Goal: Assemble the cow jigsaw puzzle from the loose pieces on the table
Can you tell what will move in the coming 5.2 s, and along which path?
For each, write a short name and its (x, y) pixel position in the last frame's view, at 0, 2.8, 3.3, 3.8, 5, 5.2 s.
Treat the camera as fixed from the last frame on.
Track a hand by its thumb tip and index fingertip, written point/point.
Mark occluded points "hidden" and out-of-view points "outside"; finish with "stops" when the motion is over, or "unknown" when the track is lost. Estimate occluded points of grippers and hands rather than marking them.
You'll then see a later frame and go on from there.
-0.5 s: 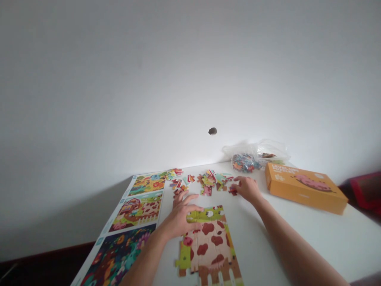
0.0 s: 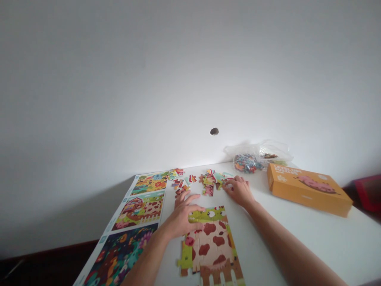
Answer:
yellow and green puzzle piece: (208, 181) (208, 181) (208, 181) (210, 182) (195, 187) (191, 187)
left hand: (202, 229)/(204, 212) (185, 195)/(182, 181) (201, 208)/(207, 197) (200, 206)/(204, 192) (190, 193)/(190, 192) (186, 192)/(187, 191)

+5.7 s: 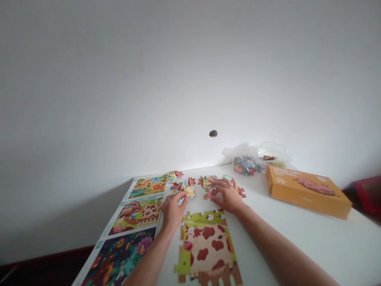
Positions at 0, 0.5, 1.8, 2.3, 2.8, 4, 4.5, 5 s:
green puzzle piece with brown fence: hidden hidden (205, 188) (206, 191) (206, 192) (200, 194) stops
left hand: (186, 196)/(187, 194) (186, 196)/(188, 194) (187, 198)/(188, 194) (187, 199)/(188, 192) (192, 204)/(192, 189) (197, 204)/(196, 190) stops
right hand: (213, 197)/(214, 196) (214, 199)/(214, 199) (212, 200)/(207, 189) (212, 196)/(211, 196) (211, 197)/(212, 194) (209, 201)/(204, 197) (209, 202)/(203, 189) (209, 203)/(204, 187)

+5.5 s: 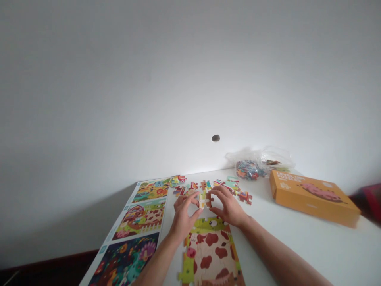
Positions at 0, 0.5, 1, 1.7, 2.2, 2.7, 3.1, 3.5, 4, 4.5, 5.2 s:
left hand: (199, 208)/(199, 194) (198, 206)/(199, 197) (197, 204)/(198, 197) (196, 204)/(197, 202) stops
right hand: (211, 209)/(208, 193) (209, 211)/(209, 197) (215, 200)/(211, 196) stops

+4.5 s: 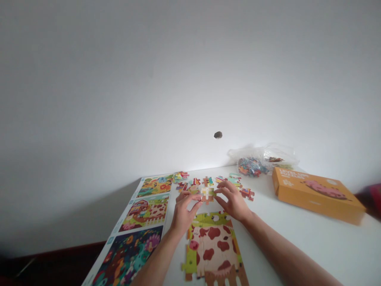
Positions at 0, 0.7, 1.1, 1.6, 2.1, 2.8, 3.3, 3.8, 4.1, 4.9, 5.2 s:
left hand: (200, 202)/(201, 198) (200, 202)/(201, 198) (186, 201)/(188, 194) (187, 202)/(190, 198) (188, 203)/(191, 197) (192, 199)/(187, 180) (197, 206)/(200, 195) (199, 202)/(200, 189) (199, 202)/(200, 190) (199, 203)/(200, 191) (201, 204)/(200, 193)

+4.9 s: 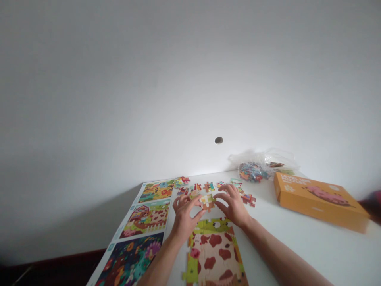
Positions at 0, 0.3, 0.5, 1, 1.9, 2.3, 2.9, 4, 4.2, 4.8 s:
yellow and green puzzle piece: (195, 194) (195, 194) (195, 194) (195, 194) (195, 194) (195, 194) (198, 195) stops
green puzzle piece with brown fence: (207, 202) (207, 203) (207, 202) (207, 203) (208, 206) (214, 201) (215, 198) hidden hidden hidden
left hand: (201, 209)/(202, 197) (202, 210)/(201, 198) (203, 211)/(201, 199) (203, 212)/(201, 200) (202, 216)/(202, 203) (195, 209)/(197, 205) (192, 209)/(195, 203) (200, 212)/(201, 212) (199, 210)/(200, 211) (198, 209)/(201, 206)
right hand: (217, 201)/(215, 198) (217, 201)/(214, 198) (217, 201)/(214, 198) (217, 202)/(214, 198) (216, 205)/(215, 201) (220, 202)/(220, 200) (221, 203)/(221, 199) (214, 210)/(206, 202) (218, 209)/(209, 201) (224, 200)/(220, 199)

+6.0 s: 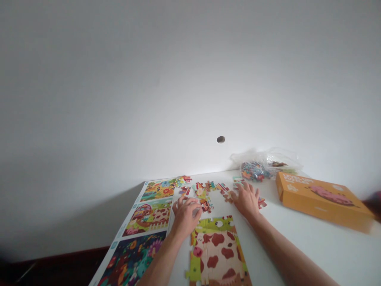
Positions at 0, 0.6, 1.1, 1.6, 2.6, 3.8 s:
left hand: (199, 209)/(202, 210) (199, 210)/(202, 209) (203, 214)/(207, 210) (202, 212)/(207, 208) (201, 208)/(206, 205) (189, 202)/(188, 193)
right hand: (233, 192)/(234, 187) (235, 192)/(236, 189) (229, 198)/(226, 195) (230, 198)/(228, 196) (227, 196)/(223, 196) (228, 195)/(222, 193)

